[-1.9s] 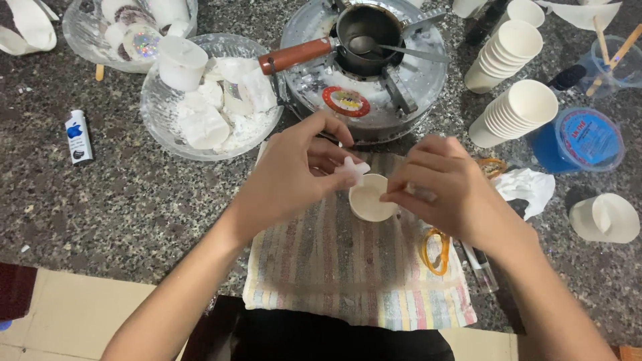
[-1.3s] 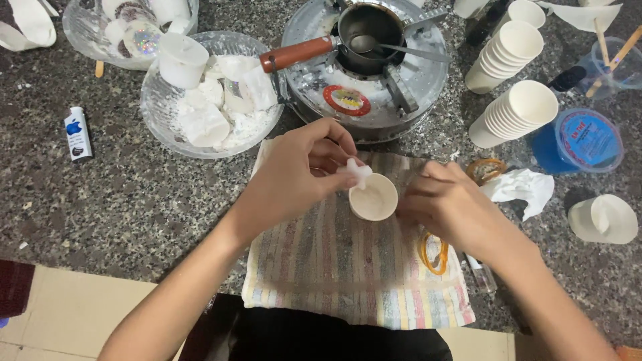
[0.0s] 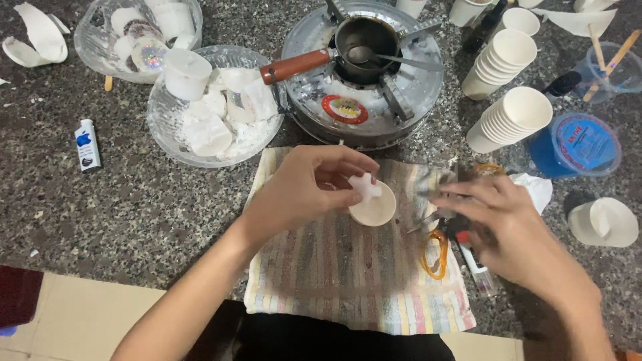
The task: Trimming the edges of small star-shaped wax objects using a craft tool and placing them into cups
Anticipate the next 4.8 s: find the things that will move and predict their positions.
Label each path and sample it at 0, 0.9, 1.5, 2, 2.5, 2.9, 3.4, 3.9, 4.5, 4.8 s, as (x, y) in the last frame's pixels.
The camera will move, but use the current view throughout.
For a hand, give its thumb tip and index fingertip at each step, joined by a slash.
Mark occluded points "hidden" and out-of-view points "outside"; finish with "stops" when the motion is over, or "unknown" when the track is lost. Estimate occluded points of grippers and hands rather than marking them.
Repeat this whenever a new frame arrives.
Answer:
white wax star: (365, 188) (376, 183) (386, 170) (384, 175) (383, 177) (381, 174) (383, 176) (378, 176) (377, 173) (374, 169)
orange-handled scissors: (443, 227) (491, 180) (441, 150) (453, 170) (444, 186) (443, 192) (439, 200) (434, 206) (445, 193) (435, 193)
left hand: (365, 199)/(379, 172) (374, 191)/(385, 168) (388, 178)/(385, 163) (378, 174)/(387, 164) (380, 173)/(383, 167) (379, 170)/(382, 163) (379, 172)/(382, 165) (377, 172)/(382, 164) (378, 168)/(385, 162) (376, 165)/(385, 157)
right hand: (473, 231)/(431, 200) (488, 195)/(471, 180) (422, 181)/(429, 170) (416, 184)/(404, 169) (408, 182)/(407, 171) (404, 191)/(401, 182) (403, 189)/(402, 182) (394, 200)/(394, 187) (408, 193)/(397, 192) (405, 193)/(394, 190)

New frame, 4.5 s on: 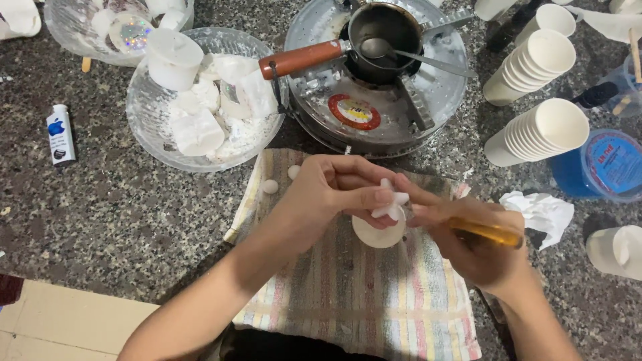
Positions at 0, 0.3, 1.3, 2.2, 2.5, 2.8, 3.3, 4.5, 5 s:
white wax star: (391, 200) (388, 196) (389, 194) (395, 203) (404, 207) (407, 208) (404, 212) (396, 209) (391, 220)
orange-handled scissors: (469, 228) (456, 224) (450, 229) (487, 212) (487, 211) (490, 221) (480, 237) (459, 244) (455, 253)
left hand: (394, 197)/(401, 186) (393, 195)/(402, 181) (391, 193)/(394, 177) (399, 206)/(394, 191) (401, 209)/(398, 196) (401, 208)/(407, 192) (400, 209)/(407, 193) (393, 207)/(343, 191) (389, 216)/(339, 191)
right hand: (425, 223)/(412, 221) (421, 220)/(409, 217) (420, 220)/(410, 209) (437, 213)/(432, 196) (438, 214)/(430, 200) (435, 219)/(432, 198) (433, 216)/(425, 207) (422, 217)/(442, 174) (414, 223)/(442, 183)

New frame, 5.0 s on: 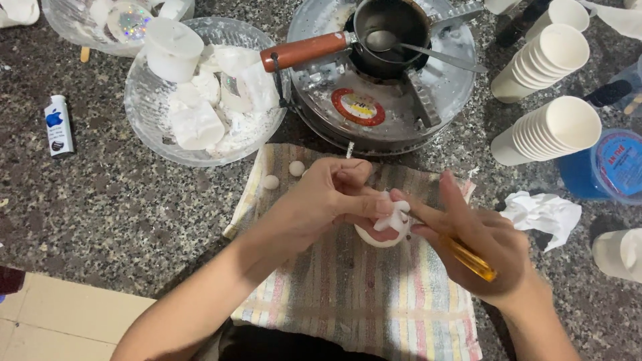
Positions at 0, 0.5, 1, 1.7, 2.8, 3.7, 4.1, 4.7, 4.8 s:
white wax star: (394, 216) (389, 217) (389, 205) (386, 200) (388, 207) (409, 211) (404, 209) stops
orange-handled scissors: (459, 251) (450, 251) (476, 229) (465, 227) (487, 243) (489, 216) (489, 214) (487, 217) (485, 217)
left hand: (393, 212)/(342, 185) (393, 212)/(338, 185) (395, 203)/(344, 181) (395, 214)/(389, 185) (396, 219)/(401, 192) (416, 214)/(423, 207) (406, 214)/(395, 212) (412, 209)/(413, 195) (405, 213)/(388, 184)
right hand: (418, 220)/(448, 179) (422, 231)/(443, 181) (428, 222)/(424, 200) (424, 226)/(413, 209) (436, 233)/(427, 225) (439, 221)/(430, 206) (440, 222)/(439, 208) (435, 226)/(431, 209) (437, 228)/(431, 217)

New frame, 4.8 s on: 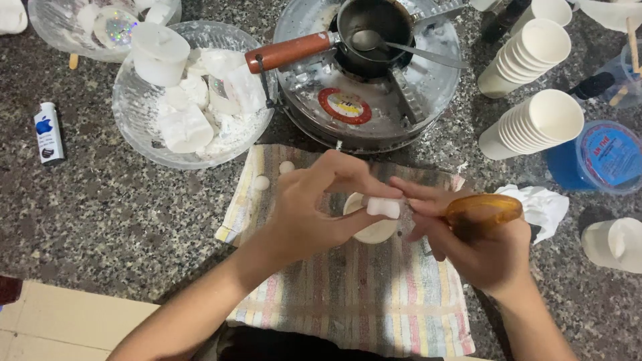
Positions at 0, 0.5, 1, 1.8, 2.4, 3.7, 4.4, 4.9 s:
white wax star: (383, 208) (384, 212) (385, 212) (385, 212) (381, 208) (380, 198) (380, 199) (375, 194)
orange-handled scissors: (467, 211) (465, 215) (466, 223) (462, 228) (454, 236) (460, 210) (463, 207) (448, 224)
left hand: (388, 209)/(370, 181) (391, 212)/(372, 200) (392, 216)/(333, 218) (393, 214)/(336, 220) (389, 211)/(331, 216) (384, 211)/(350, 168) (380, 218)/(348, 172) (376, 204)/(337, 163)
right hand: (422, 223)/(416, 213) (419, 227)/(413, 216) (420, 229)/(417, 216) (416, 229)/(417, 225) (408, 230)/(408, 228) (412, 214)/(405, 210) (424, 218)/(410, 214) (405, 230)/(400, 228)

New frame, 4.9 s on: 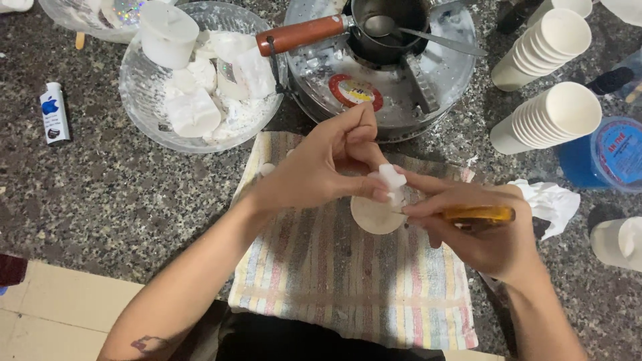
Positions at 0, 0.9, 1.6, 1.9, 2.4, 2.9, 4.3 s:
white wax star: (389, 180) (392, 179) (390, 171) (388, 175) (387, 176) (390, 176) (388, 237)
orange-handled scissors: (461, 215) (469, 197) (459, 197) (470, 194) (471, 201) (469, 186) (473, 245)
left hand: (390, 191)/(350, 149) (395, 192)/(349, 156) (394, 183)/(349, 159) (395, 190)/(342, 158) (398, 196)/(397, 160) (392, 185)/(402, 153) (386, 246)/(406, 197)
right hand: (416, 220)/(411, 217) (430, 207)/(418, 200) (425, 202)/(417, 204) (434, 207)/(424, 196) (421, 207)/(420, 207) (424, 207)/(420, 186) (417, 244)/(401, 205)

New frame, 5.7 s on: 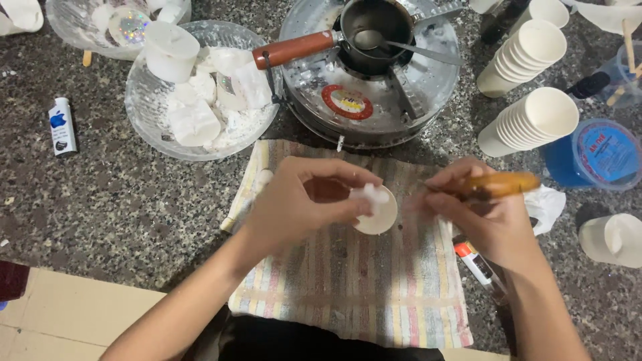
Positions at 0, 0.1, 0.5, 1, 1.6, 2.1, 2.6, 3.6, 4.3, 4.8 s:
white wax star: (370, 197) (370, 189) (383, 180) (387, 173) (388, 175) (385, 179) (383, 180) stops
orange-handled scissors: (480, 187) (477, 176) (482, 170) (460, 178) (464, 180) (463, 189) (462, 191) (457, 192) stops
left hand: (375, 207)/(381, 188) (371, 198)/(384, 176) (389, 188)/(388, 172) (395, 181)/(388, 167) (394, 186)/(398, 164) (392, 186)/(393, 172) (391, 187)/(390, 172) stops
right hand: (433, 202)/(431, 193) (433, 191)/(429, 188) (441, 189)/(437, 185) (427, 196)/(414, 181) (424, 197)/(412, 181) (425, 201)/(414, 189) (421, 203)/(412, 193) (419, 205)/(408, 194) stops

